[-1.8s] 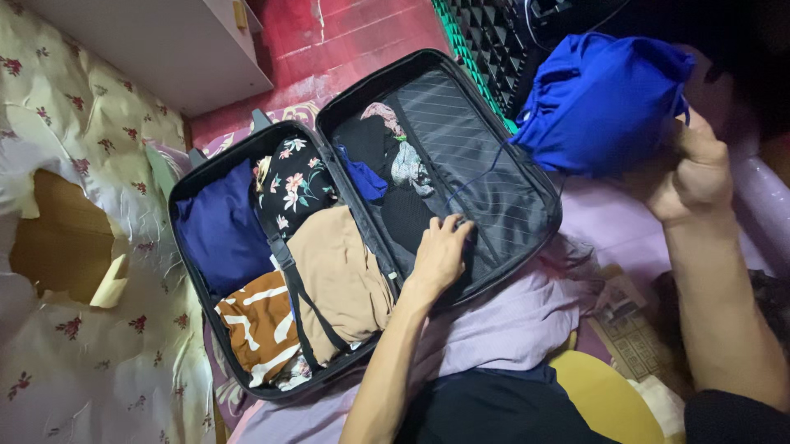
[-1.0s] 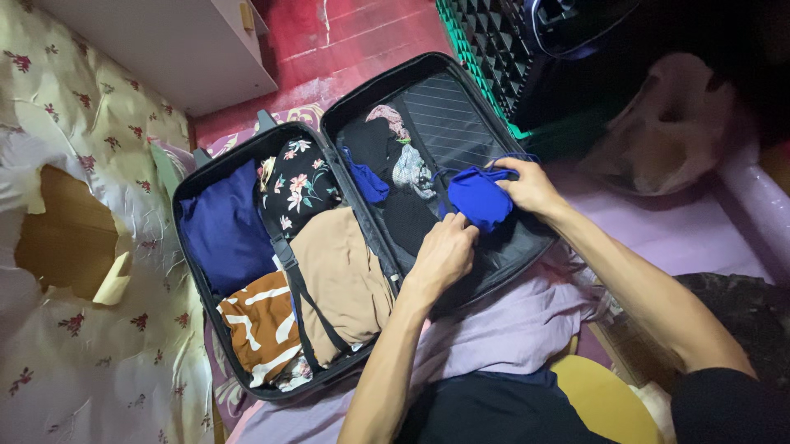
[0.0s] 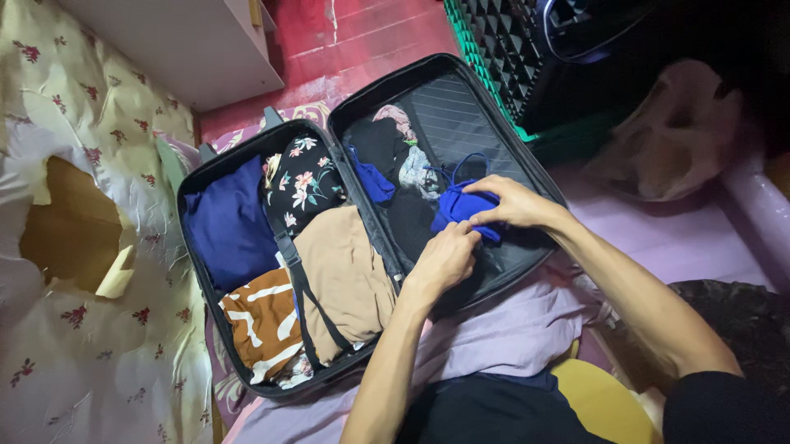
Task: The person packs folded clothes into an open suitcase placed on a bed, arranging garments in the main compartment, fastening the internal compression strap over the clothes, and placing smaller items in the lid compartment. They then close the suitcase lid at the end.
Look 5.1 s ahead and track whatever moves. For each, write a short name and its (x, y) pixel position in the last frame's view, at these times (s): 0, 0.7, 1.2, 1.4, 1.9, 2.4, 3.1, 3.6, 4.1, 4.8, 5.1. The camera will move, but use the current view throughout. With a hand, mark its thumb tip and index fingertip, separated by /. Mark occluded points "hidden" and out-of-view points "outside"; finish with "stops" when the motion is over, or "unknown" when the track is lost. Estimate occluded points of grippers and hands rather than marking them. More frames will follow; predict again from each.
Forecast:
bright blue bikini top: (464, 210) (451, 213) (441, 209) (438, 215) (444, 212) (439, 213) stops
left hand: (468, 258)/(472, 245) (477, 247)/(483, 229) (478, 251)/(483, 231) (477, 254)/(483, 231) (481, 250)/(485, 236) (476, 249)/(480, 236) (472, 254)/(476, 238) (471, 252)/(476, 235) (473, 245)/(477, 238) (465, 228)/(444, 194) (459, 219)/(443, 192)
right hand: (473, 223)/(464, 191) (481, 226)/(460, 200) (452, 197)/(459, 174) (448, 201)/(450, 175) (472, 221)/(446, 190) (465, 194)/(460, 185) (456, 180)/(442, 186) (484, 215)/(484, 205) (484, 217)/(476, 242) (457, 171)/(453, 163) (439, 168)/(441, 162)

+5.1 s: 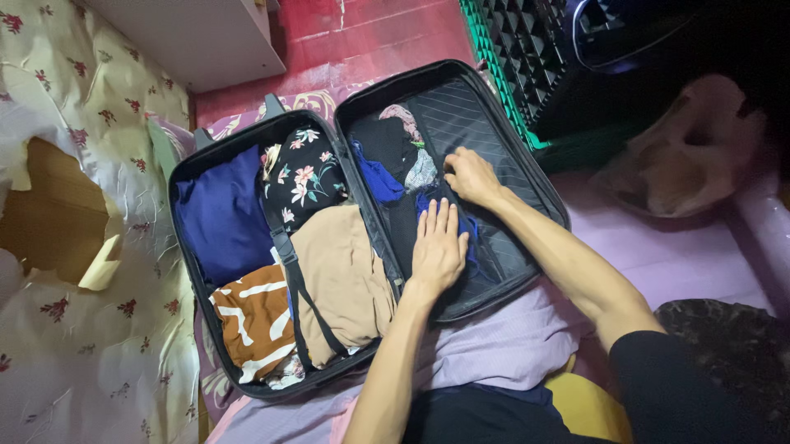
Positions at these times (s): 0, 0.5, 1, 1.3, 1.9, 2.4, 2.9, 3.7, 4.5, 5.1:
black suitcase lid: (451, 185) (451, 185) (451, 185) (451, 185) (451, 185) (451, 185) (467, 182) (476, 178) stops
black compression strap with buckle: (284, 247) (284, 247) (284, 247) (284, 247) (284, 247) (284, 247) (284, 247) (295, 226) (307, 237) (303, 241)
left hand: (465, 234)/(451, 205) (463, 231)/(457, 205) (472, 260)/(479, 243) (485, 263)/(477, 250) (471, 268)/(480, 236) (470, 258)/(456, 222) (385, 269)/(370, 242) (301, 211)/(301, 205) (254, 184)/(229, 169) (225, 212)/(184, 188)
right hand: (448, 178)/(450, 172) (467, 205)/(468, 200) (482, 218)/(480, 210) (485, 230)/(483, 225) (521, 289)/(521, 286) (562, 223)/(568, 215) (558, 222)/(573, 216) (282, 190)/(284, 182) (260, 173)/(269, 170) (250, 186)/(250, 177)

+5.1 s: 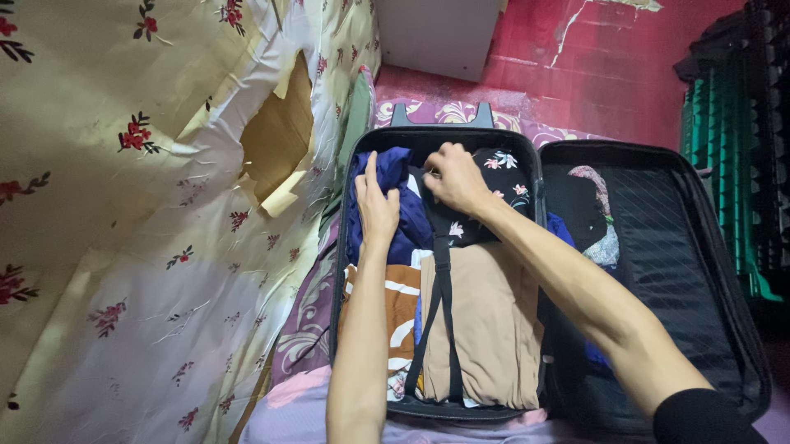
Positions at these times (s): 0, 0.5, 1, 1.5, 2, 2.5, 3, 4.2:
black suitcase lid: (648, 277) (648, 277) (648, 277) (648, 277) (626, 289) (624, 283) (617, 281) (586, 252)
black compression strap with buckle: (441, 252) (441, 241) (434, 247) (435, 270) stops
left hand: (391, 191)/(371, 151) (418, 203)/(413, 169) (429, 200)/(400, 157) (433, 242)/(426, 210) (448, 246)/(434, 213) (446, 270)/(432, 240) (443, 273)/(429, 245) (440, 290)/(446, 273)
right hand: (427, 178)/(429, 168) (436, 137)/(432, 141) (415, 178)/(405, 182) (466, 208)/(456, 205) (698, 276)/(718, 265) (720, 291)/(756, 287) (705, 324)/(729, 327) (624, 378)/(614, 328)

